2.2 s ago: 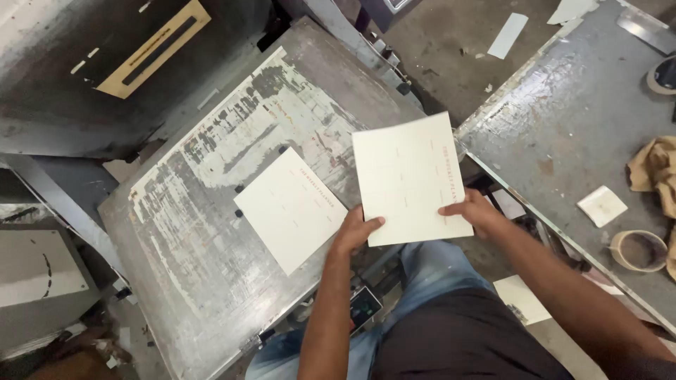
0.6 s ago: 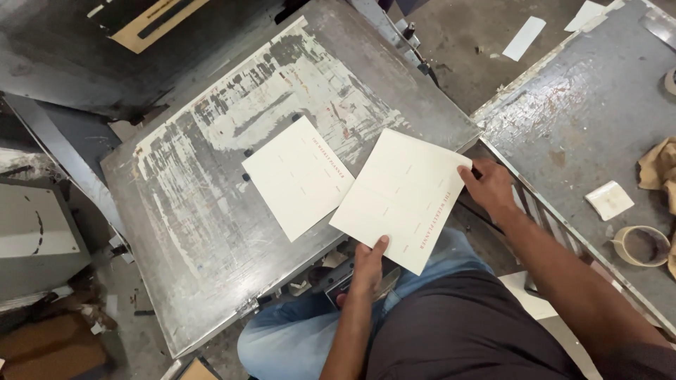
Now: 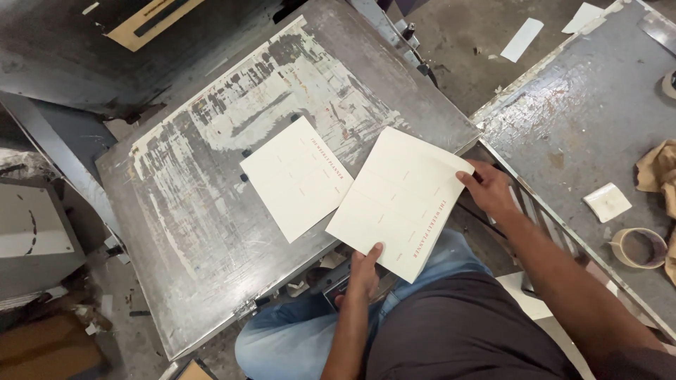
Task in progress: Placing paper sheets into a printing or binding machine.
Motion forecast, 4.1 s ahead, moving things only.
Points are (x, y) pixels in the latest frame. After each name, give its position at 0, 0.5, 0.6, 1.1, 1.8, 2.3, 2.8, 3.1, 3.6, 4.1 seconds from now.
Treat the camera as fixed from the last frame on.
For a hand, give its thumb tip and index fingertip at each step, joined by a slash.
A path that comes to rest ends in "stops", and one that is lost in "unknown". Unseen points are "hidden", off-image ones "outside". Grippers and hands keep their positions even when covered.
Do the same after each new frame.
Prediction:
stack of cream planner sheets: (400, 202) (400, 204) (400, 202) (401, 203) (599, 135) (595, 156) (576, 155) (563, 159) (560, 157) (557, 150)
left hand: (380, 245)/(377, 235) (379, 246)/(378, 237) (379, 248)/(375, 235) (379, 249)/(375, 237) (411, 254)/(409, 239) (377, 276)/(375, 267) (377, 282)/(376, 272) (378, 280)/(377, 270) stops
right hand: (459, 175)/(460, 167) (451, 185)/(445, 183) (448, 186)/(444, 184) (428, 220)/(421, 211) (587, 183)/(590, 161) (594, 193)/(599, 173) (585, 187)/(579, 172) (576, 187)/(569, 183) (582, 181)/(580, 181) (522, 204)/(536, 183)

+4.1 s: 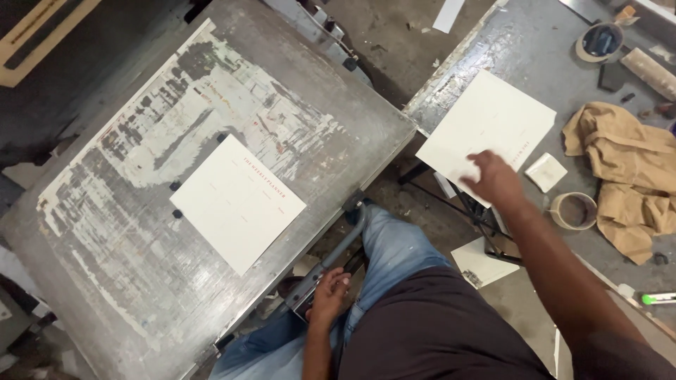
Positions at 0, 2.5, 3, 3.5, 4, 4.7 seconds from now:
cream planner sheet: hidden (487, 123) (501, 57) (279, 147) (287, 208) (289, 209)
right hand: (461, 182)/(470, 158) (472, 171)/(468, 154) (513, 77)/(516, 88) (351, 133)/(349, 137) (334, 182)/(323, 176) (326, 203)/(321, 197)

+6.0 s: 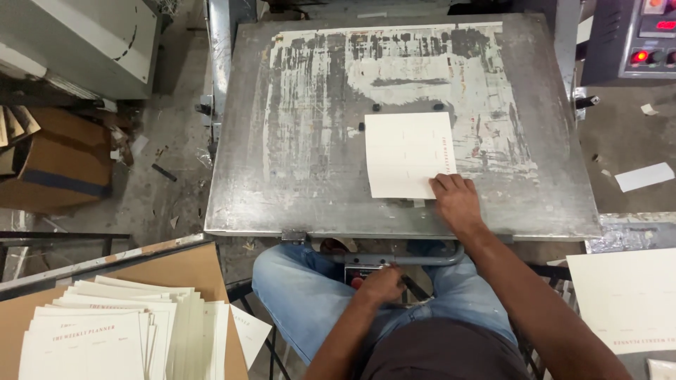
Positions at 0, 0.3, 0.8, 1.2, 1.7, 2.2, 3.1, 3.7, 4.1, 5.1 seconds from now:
left hand: (404, 287)/(401, 277) (402, 289)/(402, 283) (399, 300)/(399, 293) (405, 289)/(405, 287) (371, 206)/(356, 198) (364, 204)/(358, 193) (372, 210)/(363, 191) (365, 237)/(365, 233) (368, 276)/(367, 274) (376, 280)/(378, 267)
right hand: (441, 197)/(433, 181) (438, 199)/(430, 181) (440, 201)/(431, 183) (439, 200)/(431, 182) (432, 208)/(428, 180) (443, 210)/(461, 176) (444, 212)/(458, 175) (443, 209)/(448, 183) (431, 207)/(442, 185) (434, 194)/(450, 171)

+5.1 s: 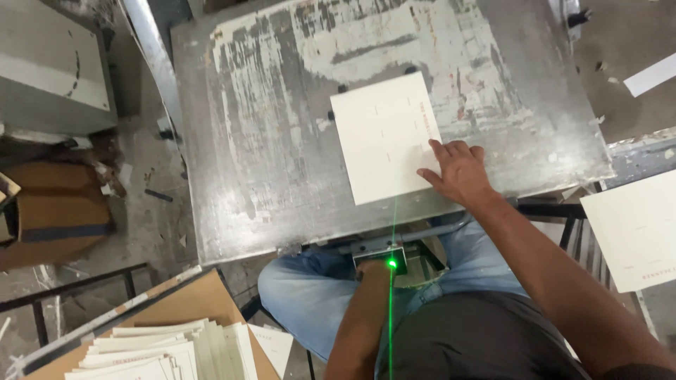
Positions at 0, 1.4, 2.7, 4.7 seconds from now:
cream planner sheet: hidden (662, 245) outside (388, 152)
left hand: (387, 267)/(387, 252) (375, 258)/(380, 244) (382, 190)/(386, 175) (246, 345)/(236, 338)
right hand: (422, 171)/(433, 142) (596, 264)/(614, 250) outside/(668, 188) (383, 184)/(393, 152)

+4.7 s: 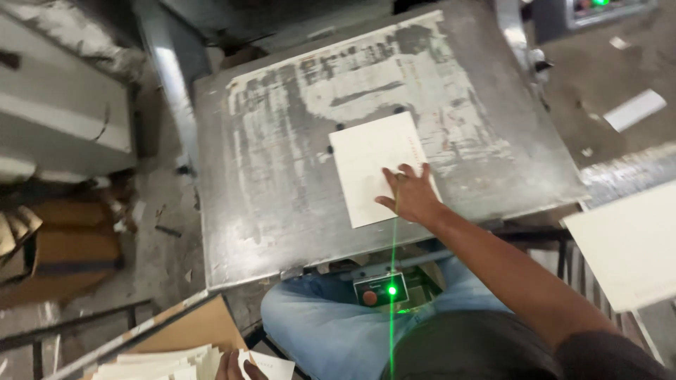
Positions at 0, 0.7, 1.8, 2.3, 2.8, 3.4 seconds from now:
cream planner sheet: (382, 169) hidden hidden (367, 114) (372, 153) (200, 241)
cream planner sheet: hidden hidden (660, 247) (649, 211) (587, 103) (385, 160)
left hand: (243, 361)/(234, 353) (315, 286)/(316, 272) (352, 282)/(354, 267) (374, 177)/(365, 156) (370, 201)/(371, 195) (186, 286)/(192, 268)
right hand: (378, 198)/(387, 169) (536, 226)/(545, 220) (601, 274)/(612, 259) (657, 242)/(654, 237) (603, 170)/(596, 167) (417, 200)/(404, 188)

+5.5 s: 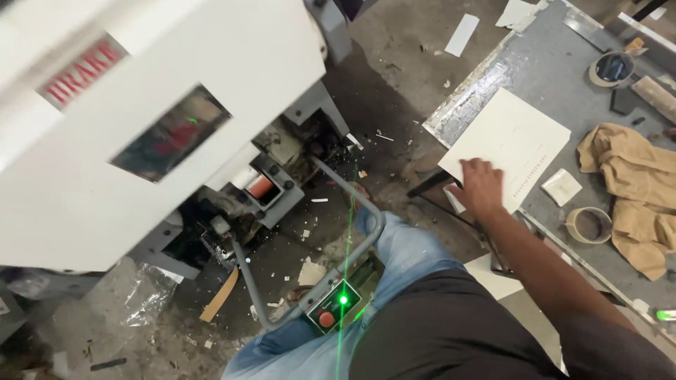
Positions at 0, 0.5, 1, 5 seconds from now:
cream planner sheet: (506, 148) (497, 147) (495, 138) hidden
right hand: (445, 188)/(457, 165) (472, 191)/(475, 169) (474, 184)/(476, 163) (479, 190)/(485, 173)

